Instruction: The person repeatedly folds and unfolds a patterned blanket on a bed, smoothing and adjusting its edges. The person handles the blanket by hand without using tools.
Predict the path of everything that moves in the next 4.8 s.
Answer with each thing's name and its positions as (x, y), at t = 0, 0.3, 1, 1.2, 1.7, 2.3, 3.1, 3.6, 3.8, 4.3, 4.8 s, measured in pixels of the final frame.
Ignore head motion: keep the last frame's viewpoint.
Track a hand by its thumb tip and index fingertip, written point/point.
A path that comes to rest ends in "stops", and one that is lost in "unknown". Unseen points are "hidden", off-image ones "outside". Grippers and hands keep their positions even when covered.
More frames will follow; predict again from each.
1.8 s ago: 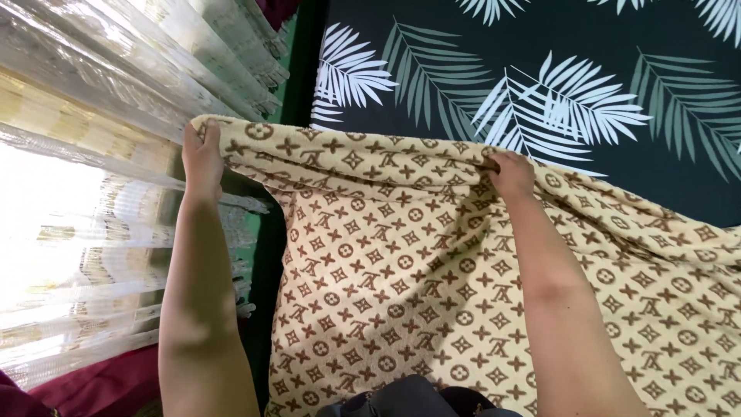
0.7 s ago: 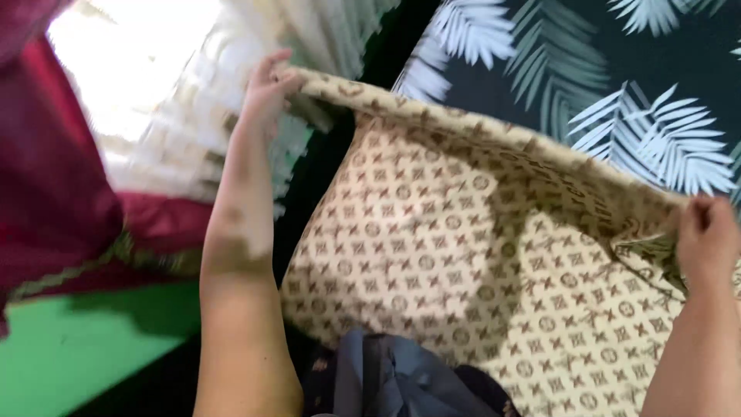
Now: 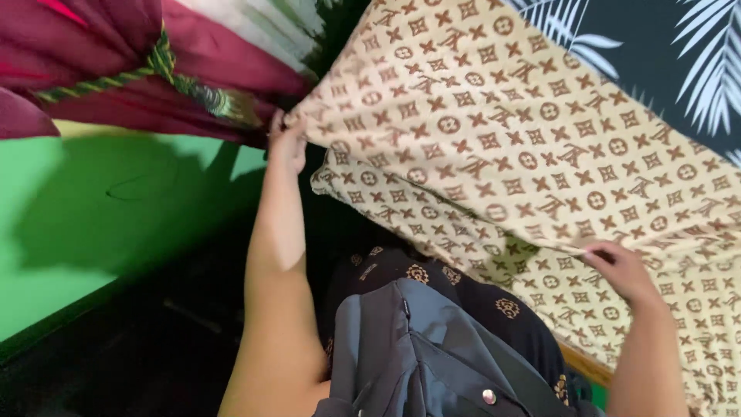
beige monogram-patterned blanket: (544, 162) (531, 178) (535, 192) (533, 205) (538, 210) (556, 203) (552, 193) (552, 168) (554, 161) (548, 175) (527, 171)
left hand: (302, 122)/(283, 108) (273, 120)/(259, 112) (270, 144)/(257, 140) (292, 165)/(285, 165) (284, 165)/(262, 161) (291, 116)/(278, 101) outside outside outside (328, 104)/(324, 109) (281, 105)/(274, 107)
right hand: (587, 258)/(582, 251) (563, 296)/(557, 293) (512, 302)/(510, 297) (500, 296)/(496, 291) (506, 297)/(501, 293) (576, 224)/(564, 218) (609, 119)/(615, 115) (618, 98)/(626, 107) (631, 91)/(642, 106) (536, 126)/(554, 95) (579, 210)/(603, 195)

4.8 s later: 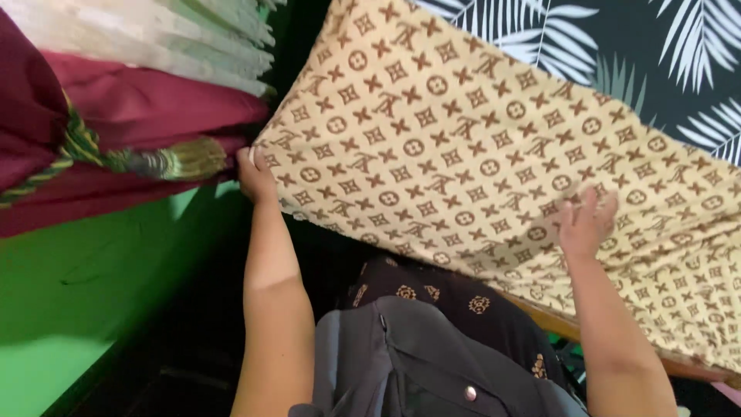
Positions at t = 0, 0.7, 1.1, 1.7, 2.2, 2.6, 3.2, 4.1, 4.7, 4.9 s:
beige monogram-patterned blanket: (509, 174) (542, 200) (556, 219) (615, 229) (668, 259) (681, 267) (697, 275) (720, 265) outside outside
left hand: (259, 150)/(254, 151) (286, 193)/(275, 194) (258, 195)/(232, 191) (363, 209)/(354, 180) (464, 242)/(475, 215) (485, 244)/(493, 217) (638, 248)/(651, 236) outside outside outside
right hand: (567, 206)/(588, 188) (574, 269)/(592, 274) (554, 303)/(563, 306) (558, 297)/(575, 303) (610, 301)/(623, 277) (658, 308)/(660, 293) (733, 348)/outside outside outside outside

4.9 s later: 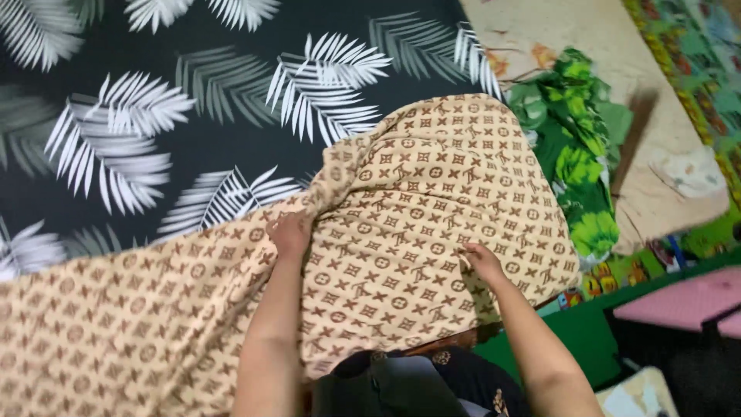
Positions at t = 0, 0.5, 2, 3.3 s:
beige monogram-patterned blanket: (313, 272) (321, 275) (353, 259) (347, 286)
left hand: (306, 220)/(306, 217) (337, 294)/(331, 290) (437, 252)/(448, 248) (367, 215)/(364, 208)
right hand: (464, 256)/(461, 247) (419, 186)/(411, 167) (499, 167)/(497, 161) (539, 223)/(535, 213)

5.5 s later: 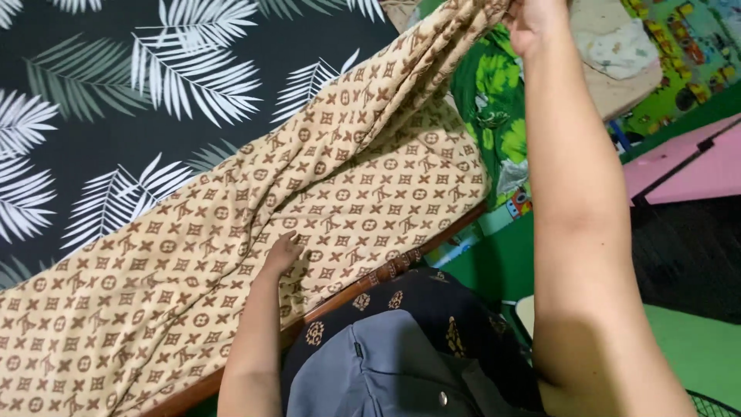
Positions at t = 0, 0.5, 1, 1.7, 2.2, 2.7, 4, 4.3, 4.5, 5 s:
beige monogram-patterned blanket: (243, 243) (290, 211) (309, 200) (367, 189) (363, 192) (367, 184) (350, 132) (345, 106) (354, 103) (357, 119)
left hand: (305, 247)/(296, 231) (327, 243)/(315, 231) (401, 210)/(375, 205) (470, 184)/(456, 180) (484, 162)/(464, 163) (468, 171)/(452, 172) (472, 143)/(444, 153) (477, 142)/(445, 157) (488, 164)/(486, 182) (480, 181)/(473, 175)
right hand: outside outside outside outside outside outside outside outside outside (380, 15)/(377, 9)

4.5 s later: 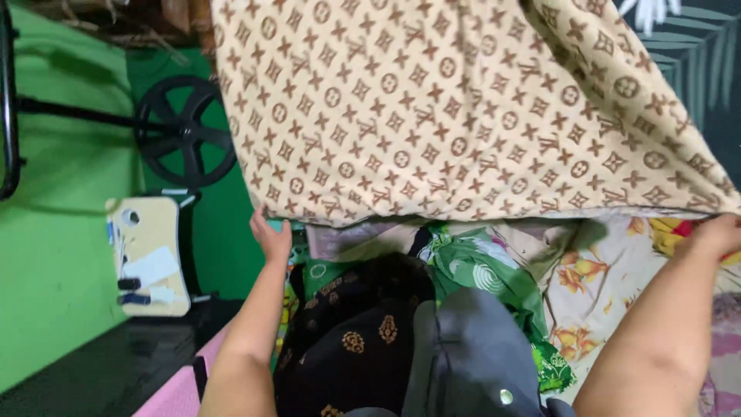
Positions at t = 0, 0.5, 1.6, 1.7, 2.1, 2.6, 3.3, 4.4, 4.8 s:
beige monogram-patterned blanket: (434, 104) (421, 110) (407, 126) (405, 126) (408, 123) (405, 135) (391, 85) (338, 71) (329, 87)
left hand: (285, 223)/(263, 206) (287, 217)/(303, 219) (280, 230)/(294, 220) (270, 231)/(286, 222) (256, 238)/(267, 232) (253, 256)/(265, 252) (342, 218)/(354, 202) (331, 225)/(326, 194) (365, 238)/(353, 228)
right hand: (737, 209)/(729, 200) (527, 200)/(538, 202) (529, 199)/(521, 202) (551, 192)/(540, 197) (524, 208)/(522, 209) (528, 255)/(526, 249) (584, 235)/(624, 224) (335, 265)/(328, 258) (331, 288)/(324, 286)

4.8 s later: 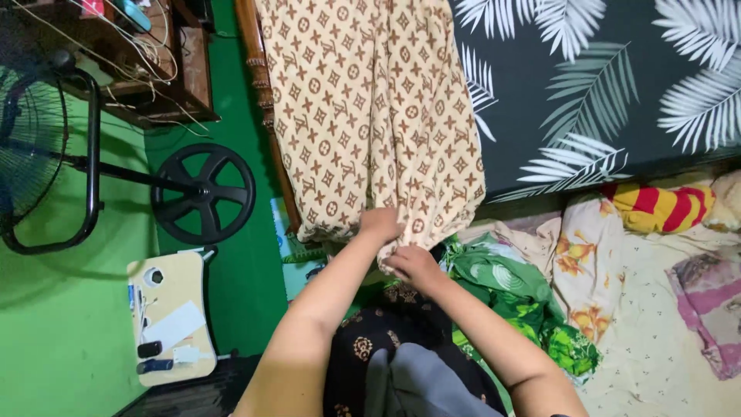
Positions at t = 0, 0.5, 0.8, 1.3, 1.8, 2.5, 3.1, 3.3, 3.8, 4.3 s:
beige monogram-patterned blanket: (370, 110) (373, 99) (353, 117) (354, 132) (370, 137) (397, 146) (399, 158) (405, 156) (429, 141) (442, 127)
left hand: (405, 228)/(392, 225) (417, 227)/(427, 216) (305, 237)/(320, 231) (331, 252)/(324, 249) (405, 275)/(411, 241) (534, 193)/(521, 157) (562, 194)/(534, 182) (562, 221)/(536, 166) (358, 252)/(351, 236) (389, 200)/(386, 186)
right hand: (391, 264)/(386, 263) (449, 223)/(471, 188) (402, 246)/(405, 241) (413, 266)/(417, 240) (450, 214)/(462, 204) (460, 228)/(505, 214) (530, 211)/(552, 207) (572, 204)/(583, 195) (674, 190)/(658, 171) (679, 157)/(663, 156)

